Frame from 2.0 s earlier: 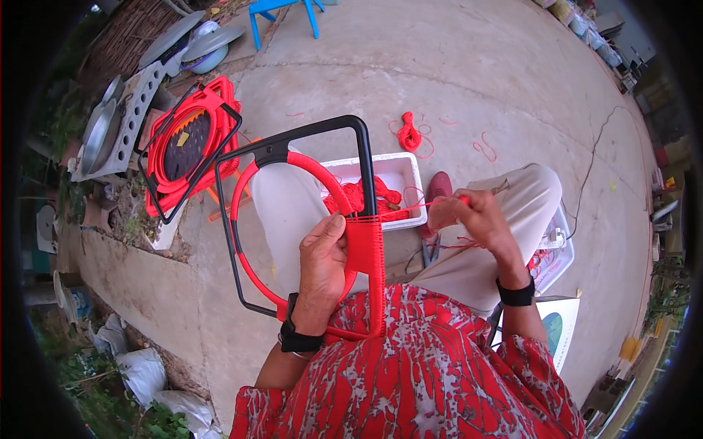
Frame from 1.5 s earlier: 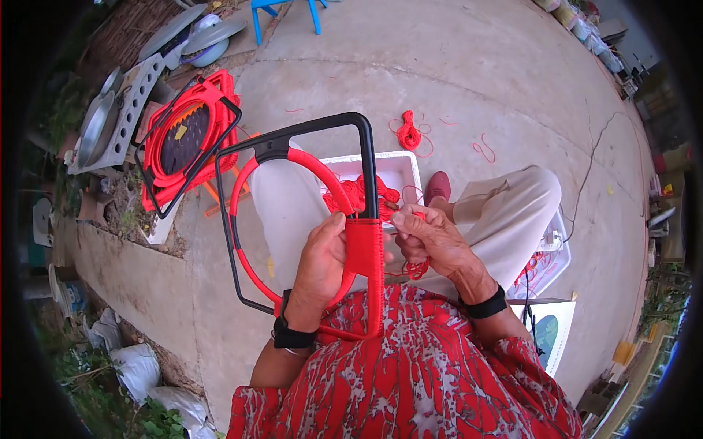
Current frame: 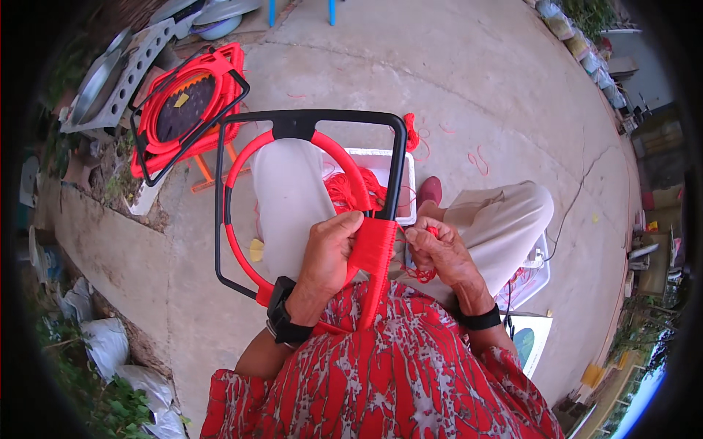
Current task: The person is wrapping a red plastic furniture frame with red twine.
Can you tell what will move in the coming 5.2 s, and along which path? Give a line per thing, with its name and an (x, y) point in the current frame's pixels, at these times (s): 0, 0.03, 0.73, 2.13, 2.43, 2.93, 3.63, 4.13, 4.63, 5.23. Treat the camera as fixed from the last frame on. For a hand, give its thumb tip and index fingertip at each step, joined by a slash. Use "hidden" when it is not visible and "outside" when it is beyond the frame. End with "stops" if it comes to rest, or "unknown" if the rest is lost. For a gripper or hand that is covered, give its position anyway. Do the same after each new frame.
black frame with red ring: (305, 217) (305, 217) (303, 218) (313, 207) (315, 207) (311, 207) (316, 204) (309, 202) (306, 202) (313, 205)
small bundle of red twine: (428, 248) (428, 248) (347, 195) (368, 205) (352, 207) (422, 153) (357, 200) (367, 190) (371, 189) (496, 201)
left hand: (352, 212)/(372, 220) (352, 212)/(372, 220) (353, 213)/(362, 210) (329, 203)/(348, 196) (338, 209)/(348, 195) (341, 210)/(344, 201) (335, 203)/(339, 194) (341, 207)/(348, 203) (338, 207)/(347, 200) (355, 206)/(362, 192)
right hand: (413, 230)/(421, 244) (414, 230)/(421, 244) (369, 218)/(358, 196) (426, 225)/(429, 216) (371, 217)/(369, 193) (437, 168)/(429, 165) (376, 211)/(371, 185) (395, 205)/(388, 197) (384, 220)/(382, 211) (502, 200)/(496, 172)

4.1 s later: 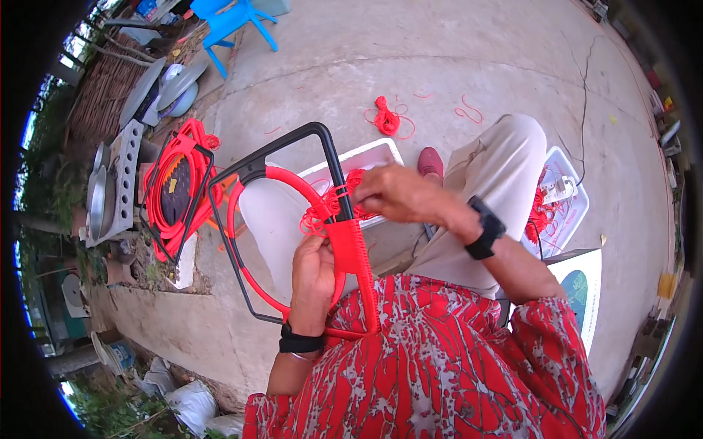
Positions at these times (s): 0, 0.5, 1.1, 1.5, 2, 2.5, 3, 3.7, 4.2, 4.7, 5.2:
black frame with red ring: (292, 233) (292, 233) (288, 237) (286, 239) (287, 239) (282, 240) (273, 243) (269, 255) (272, 255) (284, 256) (284, 255)
small bundle of red twine: (335, 202) (341, 198) (442, 164) (464, 155) (550, 126) (376, 227) (553, 140) (373, 210) (386, 198) (396, 202) (374, 210)
left hand: (322, 225)/(329, 218) (320, 226)/(328, 215) (323, 223)/(327, 207) (327, 228)/(332, 211) (328, 229)/(333, 217) (321, 233)/(331, 216) (315, 236)/(325, 219) (316, 236)/(325, 219) (314, 229)/(328, 220) (320, 236)/(334, 233) (319, 236)/(335, 230)
right hand: (367, 204)/(357, 199) (364, 222)/(360, 213) (447, 159)/(428, 132) (487, 134)/(464, 137) (534, 118)/(525, 115) (358, 228)/(347, 231) (535, 139)/(542, 161) (353, 211)/(367, 230) (368, 208)/(388, 214) (375, 207)/(387, 218) (345, 226)/(352, 227)

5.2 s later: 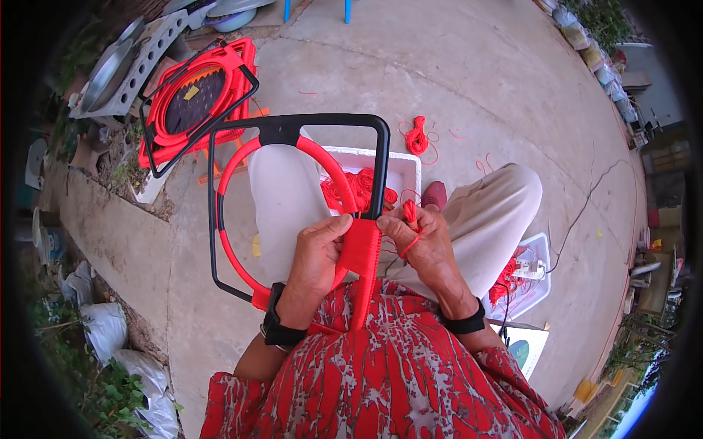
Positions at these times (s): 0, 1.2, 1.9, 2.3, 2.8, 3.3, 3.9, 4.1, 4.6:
black frame with red ring: (294, 221) (250, 217) (300, 211) (293, 212) (293, 213) (292, 213) (294, 211) stops
small bundle of red twine: (411, 219) (333, 364) (482, 216) (453, 221) (394, 189) (374, 203) (399, 185) (392, 188) (355, 198)
left hand: (340, 218)/(356, 219) (232, 216)/(264, 220) (350, 199)/(363, 205) (332, 205)/(351, 208) (337, 207)/(351, 213) (339, 206)/(352, 206) stops
right hand: (379, 221)/(381, 225) (331, 369)/(338, 350) (464, 212)/(464, 236) (465, 227)/(461, 216) (414, 196)/(410, 186) (381, 210)/(383, 199) (405, 186)/(402, 186) (391, 188)/(388, 189) (386, 214)/(374, 206)

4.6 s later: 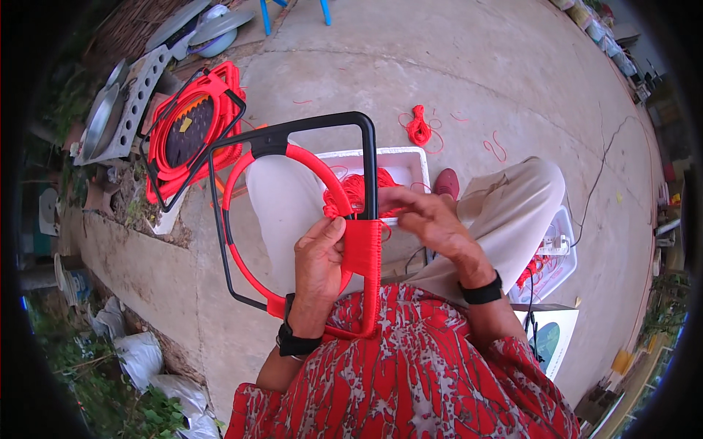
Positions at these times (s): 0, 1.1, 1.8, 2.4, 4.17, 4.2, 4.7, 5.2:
small bundle of red twine: (354, 206) (332, 201) (474, 187) (570, 179) (438, 231) (443, 231) (468, 225) (466, 229)
left hand: (336, 218)/(348, 211) (341, 224)/(340, 206) (341, 221)/(338, 195) (339, 224)/(344, 204) (333, 215)/(340, 214) (334, 216)/(341, 214) (336, 231)/(347, 215) (333, 219)/(343, 209)
right hand: (387, 218)/(375, 211) (339, 220)/(329, 205) (506, 155)/(489, 154) (550, 175)/(550, 165) (404, 227)/(401, 225) (411, 226)/(409, 227) (441, 213)/(439, 219) (438, 218)/(439, 224)

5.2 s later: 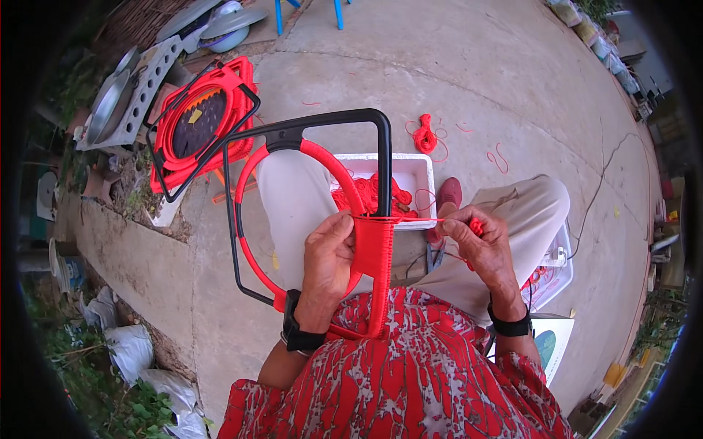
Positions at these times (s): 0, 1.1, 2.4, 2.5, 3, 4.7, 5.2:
black frame with red ring: (310, 223) (316, 222) (315, 220) (318, 219) (324, 223) (315, 217) (317, 216)
small bundle of red twine: (475, 233) (522, 235) (441, 250) (449, 248) (452, 261) (420, 229) (419, 229)
left hand: (346, 218)/(356, 208) (353, 225)/(368, 217) (357, 219)/(375, 221) (363, 216)/(383, 219) (369, 226)/(388, 225) (358, 227)/(365, 222) (360, 227)/(362, 221)
right hand: (448, 222)/(448, 228) (502, 227)/(504, 235) (417, 238)/(418, 253) (426, 236)/(433, 252) (430, 255)/(440, 268) (393, 224)/(394, 234) (393, 224)/(392, 232)

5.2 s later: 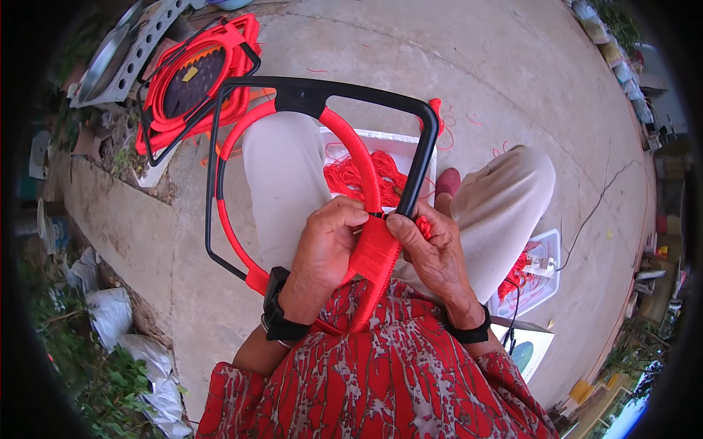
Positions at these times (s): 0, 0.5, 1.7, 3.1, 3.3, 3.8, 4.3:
small bundle of red twine: (422, 227) (420, 225) (447, 211) (391, 192) (379, 192) (448, 194) (359, 193)
right hand: (393, 218)/(391, 226) (391, 215)/(393, 225) (448, 223)/(448, 221) (393, 213)/(388, 203) (385, 210)/(380, 197) (462, 205)/(460, 187) (375, 222)/(376, 212)

